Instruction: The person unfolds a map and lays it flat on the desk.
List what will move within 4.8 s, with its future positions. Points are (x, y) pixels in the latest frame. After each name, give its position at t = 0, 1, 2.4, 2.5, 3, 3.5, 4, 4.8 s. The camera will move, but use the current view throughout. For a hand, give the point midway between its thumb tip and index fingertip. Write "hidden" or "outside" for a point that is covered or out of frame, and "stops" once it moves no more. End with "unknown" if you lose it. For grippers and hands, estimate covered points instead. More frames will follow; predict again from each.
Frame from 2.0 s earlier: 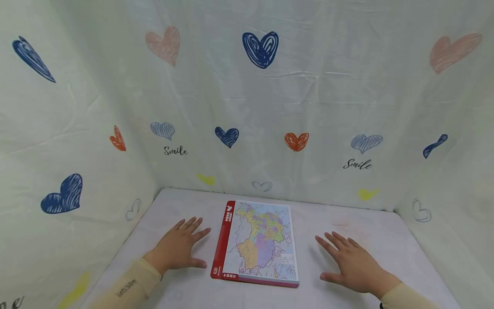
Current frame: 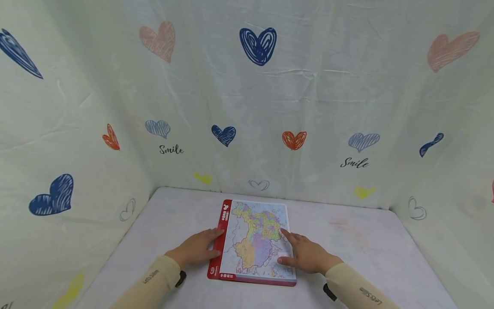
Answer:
left hand: (218, 246) (219, 243) (218, 243) (217, 243) (214, 244) (210, 245) (205, 245) (195, 246)
right hand: (279, 247) (283, 244) (287, 242) (287, 242) (290, 243) (294, 243) (301, 243) (315, 238)

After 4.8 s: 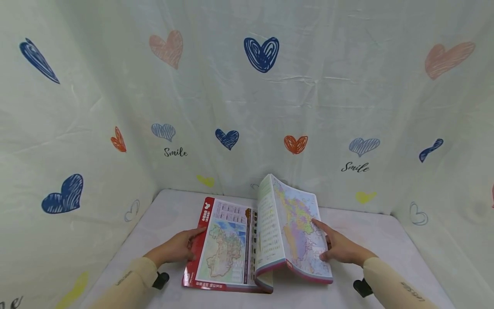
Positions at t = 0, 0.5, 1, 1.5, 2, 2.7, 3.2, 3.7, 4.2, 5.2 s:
folding map with red border: (261, 239) (264, 238) (265, 239) (266, 240) (268, 242) (272, 244) (273, 246) (275, 248) stops
left hand: (197, 247) (193, 246) (187, 246) (181, 247) (176, 247) (173, 247) stops
right hand: (316, 241) (327, 241) (335, 242) (346, 245) (353, 247) (363, 252) (370, 257) (377, 258) (379, 260) (377, 268)

